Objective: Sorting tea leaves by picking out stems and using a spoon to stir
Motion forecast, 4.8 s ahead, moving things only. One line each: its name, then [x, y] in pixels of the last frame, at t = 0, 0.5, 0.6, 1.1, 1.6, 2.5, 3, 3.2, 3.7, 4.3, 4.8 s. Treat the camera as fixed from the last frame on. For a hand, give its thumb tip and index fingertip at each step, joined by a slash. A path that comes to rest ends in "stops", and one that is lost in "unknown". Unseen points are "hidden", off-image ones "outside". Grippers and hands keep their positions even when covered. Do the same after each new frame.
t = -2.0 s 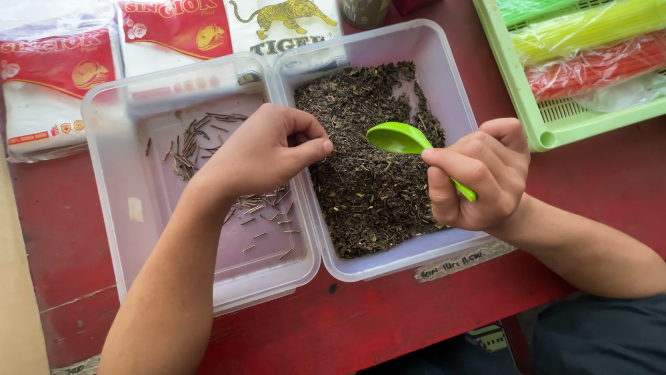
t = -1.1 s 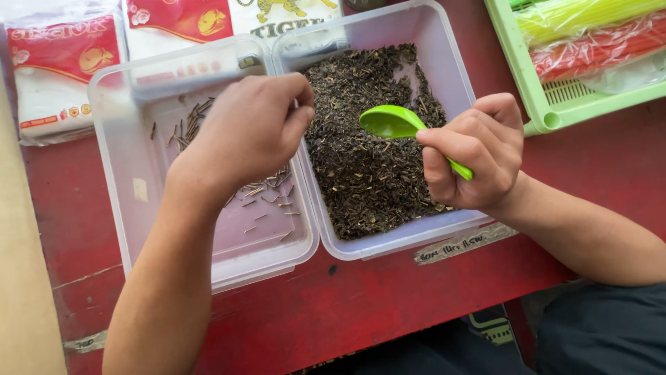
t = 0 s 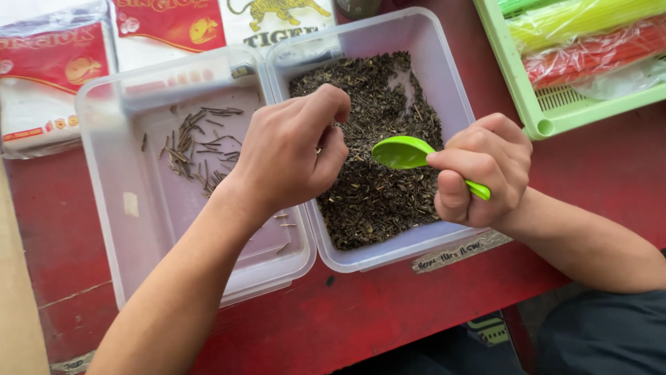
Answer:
green plastic spoon: [421, 156] [418, 149] [416, 151] [430, 142] [421, 119] [418, 114] [417, 121] [416, 118] [414, 126] [407, 133] [405, 134]
left hand: [328, 130]/[336, 121] [321, 127]/[326, 119] [324, 130]/[326, 120] [350, 143]/[341, 146] [381, 154]/[339, 152] [360, 133]/[342, 146] [361, 136]/[339, 150] [358, 136]/[341, 146] [338, 120]/[333, 125] [330, 114]/[317, 130] [336, 109]/[312, 132]
right hand: [449, 178]/[436, 157] [432, 143]/[432, 143] [432, 142]/[429, 144] [455, 110]/[440, 122] [464, 83]/[446, 100] [461, 100]/[450, 101] [459, 114]/[448, 113] [462, 112]/[451, 111] [450, 153]/[440, 137] [436, 142]/[429, 130] [432, 156]/[427, 141]

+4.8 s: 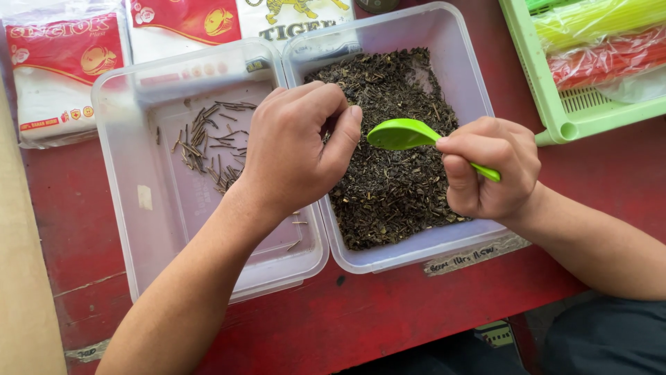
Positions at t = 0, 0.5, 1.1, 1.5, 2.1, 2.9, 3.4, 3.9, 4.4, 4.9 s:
green plastic spoon: [425, 136] [416, 118] [407, 128] [410, 128] [410, 133] [412, 137] [423, 140] [415, 163] [418, 148] [420, 145]
left hand: [355, 109]/[329, 132] [304, 137]/[286, 149] [286, 145]/[261, 167] [277, 187]/[270, 182] [314, 147]/[308, 135] [314, 147]/[307, 142] [312, 148]/[307, 143] [312, 147]/[309, 142] [355, 161]/[348, 164] [373, 178]/[370, 174]
right hand: [453, 160]/[447, 143] [432, 142]/[428, 128] [424, 153]/[415, 134] [430, 153]/[421, 134] [434, 163]/[422, 140] [429, 161]/[423, 146] [438, 153]/[438, 142] [431, 151]/[433, 154] [436, 121]/[433, 124] [437, 116]/[434, 123]

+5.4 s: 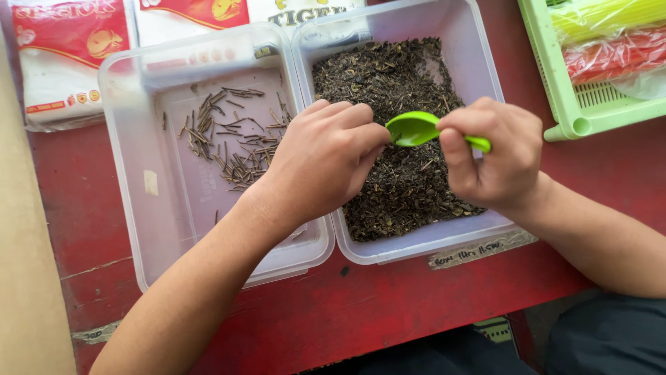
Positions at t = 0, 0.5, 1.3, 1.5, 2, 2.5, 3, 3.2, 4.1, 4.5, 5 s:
green plastic spoon: [429, 129] [441, 129] [450, 82] [449, 76] [442, 81] [441, 81] [443, 83] [439, 85] [478, 136] [473, 121] [447, 116]
left hand: [383, 145]/[379, 145] [376, 142]/[368, 136] [356, 137]/[354, 137] [353, 136]/[357, 134] [354, 137]/[360, 133] [321, 114]/[312, 123] [296, 134]/[281, 150] [290, 142]/[276, 160] [339, 122]/[312, 141] stops
right hand: [446, 134]/[444, 125] [461, 151]/[454, 134] [482, 130]/[464, 97] [479, 128]/[461, 96] [469, 131]/[452, 101] [466, 132]/[450, 102] [468, 133]/[453, 102] [462, 132]/[450, 100] [490, 99]/[487, 109] [497, 75]/[485, 92] [473, 90]/[464, 94]

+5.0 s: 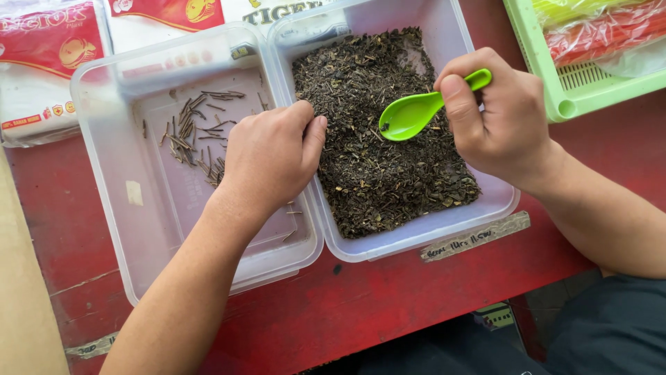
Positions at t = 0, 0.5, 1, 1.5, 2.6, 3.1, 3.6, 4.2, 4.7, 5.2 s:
green plastic spoon: [428, 106] [417, 110] [412, 115] [401, 124] [418, 108] [417, 108] [415, 112] [406, 118] [403, 125] [403, 126]
left hand: [321, 119]/[296, 140] [321, 119]/[296, 140] [348, 126]/[320, 137] [360, 145]/[335, 145] [361, 177]/[363, 169] [365, 150]/[352, 150] [355, 134]/[346, 136] [327, 114]/[330, 116] [330, 117]/[333, 119] [332, 123]/[340, 116]
right hand: [452, 79]/[444, 83] [436, 74]/[430, 87] [430, 74]/[427, 90] [423, 101]/[416, 104] [446, 92]/[441, 92] [447, 93]/[441, 95] [436, 121]/[435, 108] [425, 140]/[424, 126] [421, 150]/[417, 133] [422, 147]/[417, 133]

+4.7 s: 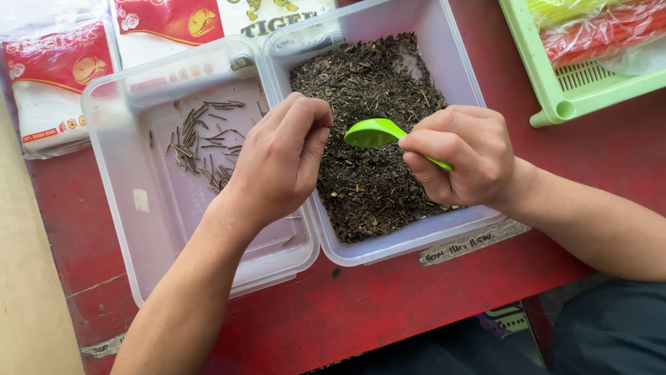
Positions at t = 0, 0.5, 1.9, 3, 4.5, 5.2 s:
green plastic spoon: [391, 133] [392, 134] [395, 97] [384, 92] [370, 51] [397, 29]
left hand: [321, 126]/[324, 128] [324, 132]/[331, 126] [306, 146]/[288, 154] [292, 147]/[298, 131] [299, 153]/[299, 131] [299, 151]/[298, 131]
right hand: [409, 157]/[406, 141] [411, 154]/[407, 140] [424, 121]/[410, 95] [410, 118]/[396, 103] [387, 49]/[379, 37] [413, 38]/[407, 30]

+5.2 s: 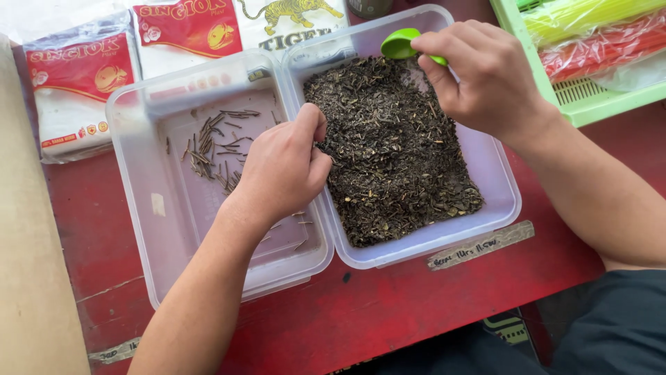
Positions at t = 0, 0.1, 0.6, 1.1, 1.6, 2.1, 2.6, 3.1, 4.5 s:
green plastic spoon: [409, 46] [409, 43] [421, 44] [409, 86] [403, 126] [431, 141] [426, 156] [431, 121] [447, 112]
right hand: [424, 54]/[418, 46] [419, 56]/[413, 48] [431, 49]/[429, 41] [415, 80]/[406, 81] [424, 135]/[415, 128] [458, 152]/[448, 140] [447, 179]/[435, 165] [461, 151]/[448, 126] [460, 103]/[455, 101]

